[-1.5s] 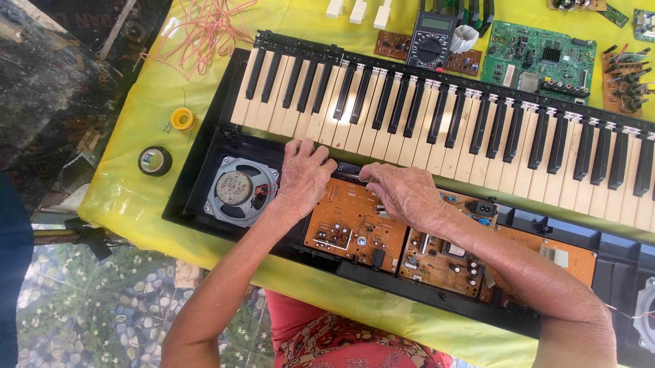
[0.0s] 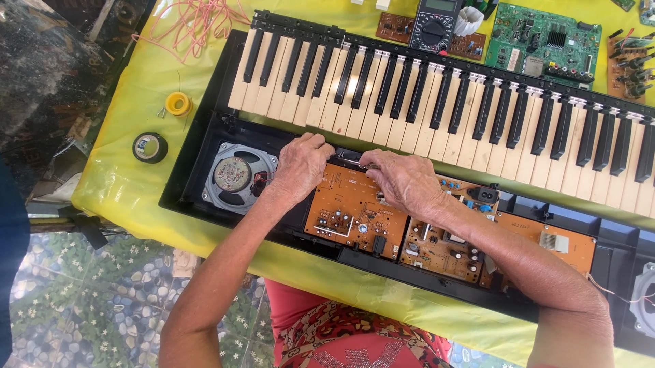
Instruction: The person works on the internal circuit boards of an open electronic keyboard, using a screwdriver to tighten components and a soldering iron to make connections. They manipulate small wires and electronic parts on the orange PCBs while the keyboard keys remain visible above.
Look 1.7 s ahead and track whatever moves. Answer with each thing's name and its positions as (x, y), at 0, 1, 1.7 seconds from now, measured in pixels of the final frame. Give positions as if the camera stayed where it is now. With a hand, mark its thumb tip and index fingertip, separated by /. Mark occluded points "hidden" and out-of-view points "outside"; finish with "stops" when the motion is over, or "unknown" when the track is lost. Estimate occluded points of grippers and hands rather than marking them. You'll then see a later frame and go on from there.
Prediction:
clear-handled tester screwdriver: (358, 164) (369, 159) (407, 177)
right hand: (369, 168)/(365, 164) (382, 168)/(376, 164) (422, 184)/(416, 176)

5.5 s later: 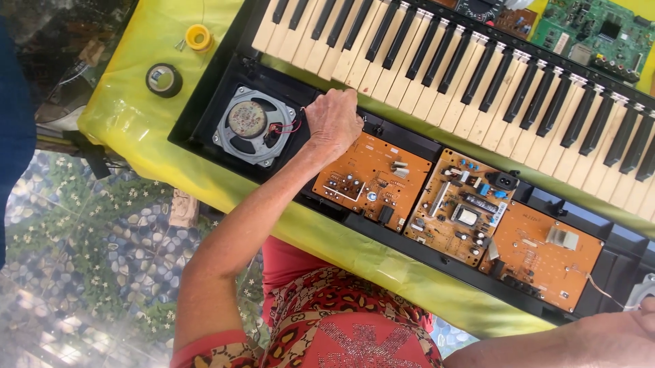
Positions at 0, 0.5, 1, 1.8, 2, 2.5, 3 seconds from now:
clear-handled tester screwdriver: hidden hidden hidden (414, 227) (422, 235) (426, 239) (425, 240)
left hand: (354, 114)/(349, 110) (352, 113)/(346, 117) (353, 108)/(357, 109) (400, 232)/(390, 229) (406, 238)/(396, 234) (411, 239)/(420, 232) (413, 236)/(417, 233)
right hand: outside/(648, 331) outside outside (391, 236)/(400, 221) (401, 237)/(408, 226) (434, 241)/(439, 235) (436, 239)/(439, 234)

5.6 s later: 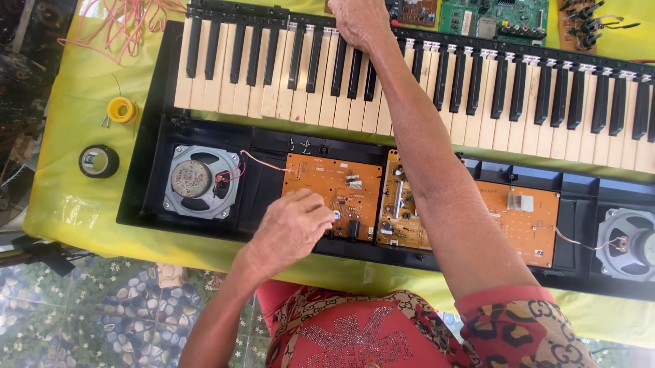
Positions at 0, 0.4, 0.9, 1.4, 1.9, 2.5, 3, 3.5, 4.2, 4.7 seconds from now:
clear-handled tester screwdriver: hidden outside outside outside (280, 55) (287, 77) (294, 80) (270, 69) (259, 70) (279, 76)
left hand: (328, 224)/(328, 219) (325, 218)/(328, 218) (322, 218)/(324, 221) (305, 162)/(309, 168) (293, 45)/(297, 38) (297, 50)/(303, 47) (305, 57)/(311, 56) (286, 49)/(293, 51) (282, 48)/(288, 47) (295, 50)/(299, 60)

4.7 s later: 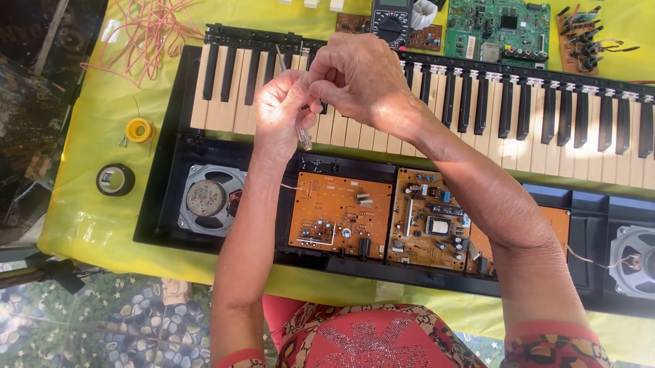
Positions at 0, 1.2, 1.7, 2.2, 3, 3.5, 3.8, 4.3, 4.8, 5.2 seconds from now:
clear-handled tester screwdriver: (294, 101) (307, 118) (311, 114) (316, 117) (318, 119) (319, 116) (318, 118) (316, 117) stops
left hand: (309, 78)/(313, 87) (322, 95)/(326, 90) (326, 98)/(326, 92) (332, 101)/(335, 102) (340, 99)/(348, 105) (344, 102)/(351, 107) (342, 101)/(349, 107) (340, 99)/(345, 104) (335, 97)/(340, 101) (334, 97)/(339, 101)
right hand: (322, 84)/(317, 91) (316, 85)/(314, 87) (322, 89)/(323, 93) (355, 88)/(342, 98) (340, 245)/(349, 245) (335, 250)/(343, 247) (332, 242)/(340, 239) stops

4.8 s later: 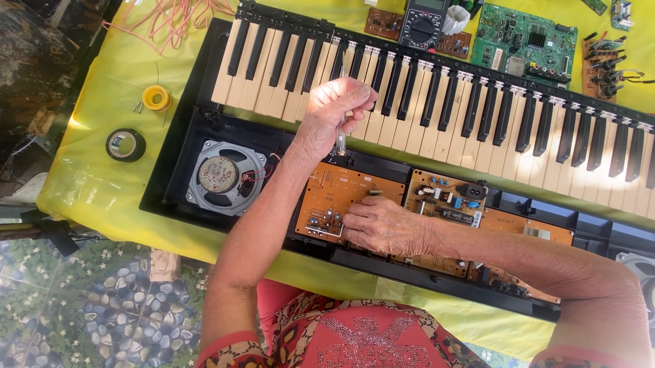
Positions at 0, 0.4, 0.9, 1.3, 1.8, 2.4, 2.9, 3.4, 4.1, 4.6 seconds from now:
clear-handled tester screwdriver: (341, 106) (340, 107) (339, 107) (338, 107) (341, 108) (345, 111) (349, 112) (349, 113) (367, 125) (371, 132)
left hand: (368, 89)/(372, 94) (366, 89)/(370, 94) (366, 88)/(369, 95) (366, 89)/(370, 95) (368, 91)/(370, 97) (371, 94)/(373, 98) (373, 94)/(378, 99) (374, 96)/(379, 101) (394, 117)/(397, 123) (399, 126)/(401, 132)
right hand: (344, 233)/(352, 233) (344, 233)/(352, 233) (341, 231)/(352, 233) (339, 238)/(350, 236) (339, 241)/(353, 236) (342, 241)/(352, 240) (348, 234)/(353, 233) (349, 232)/(356, 235) (355, 234)/(366, 240) (364, 239)/(356, 237)

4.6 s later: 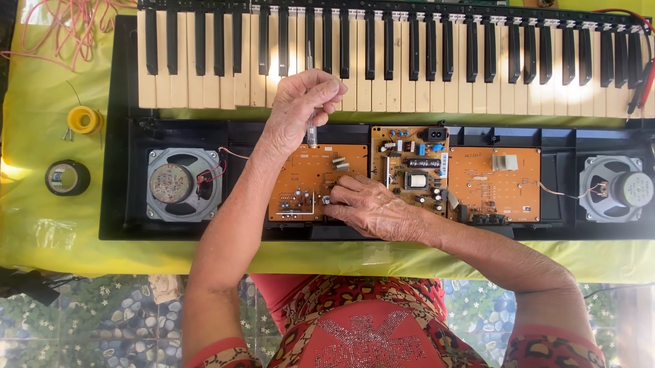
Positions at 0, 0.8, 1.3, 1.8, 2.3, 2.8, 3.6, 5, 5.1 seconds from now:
clear-handled tester screwdriver: (311, 98) (313, 97) (332, 98) (373, 102) (387, 115) (410, 121) (392, 122) (384, 126) (385, 126)
left hand: (337, 85)/(342, 90) (341, 84)/(345, 88) (351, 90)/(366, 83) (362, 98)/(376, 52) (395, 136)/(403, 90) (409, 151)/(426, 111) (393, 128)/(411, 107) (385, 129)/(399, 120) (385, 128)/(399, 120)
right hand: (334, 209)/(326, 209) (333, 214)/(326, 215) (378, 165)/(361, 155) (392, 144)/(393, 113) (422, 110)/(425, 105) (436, 103)/(430, 101) (419, 107)/(418, 109) (417, 124)/(422, 129) (416, 123)/(422, 127)

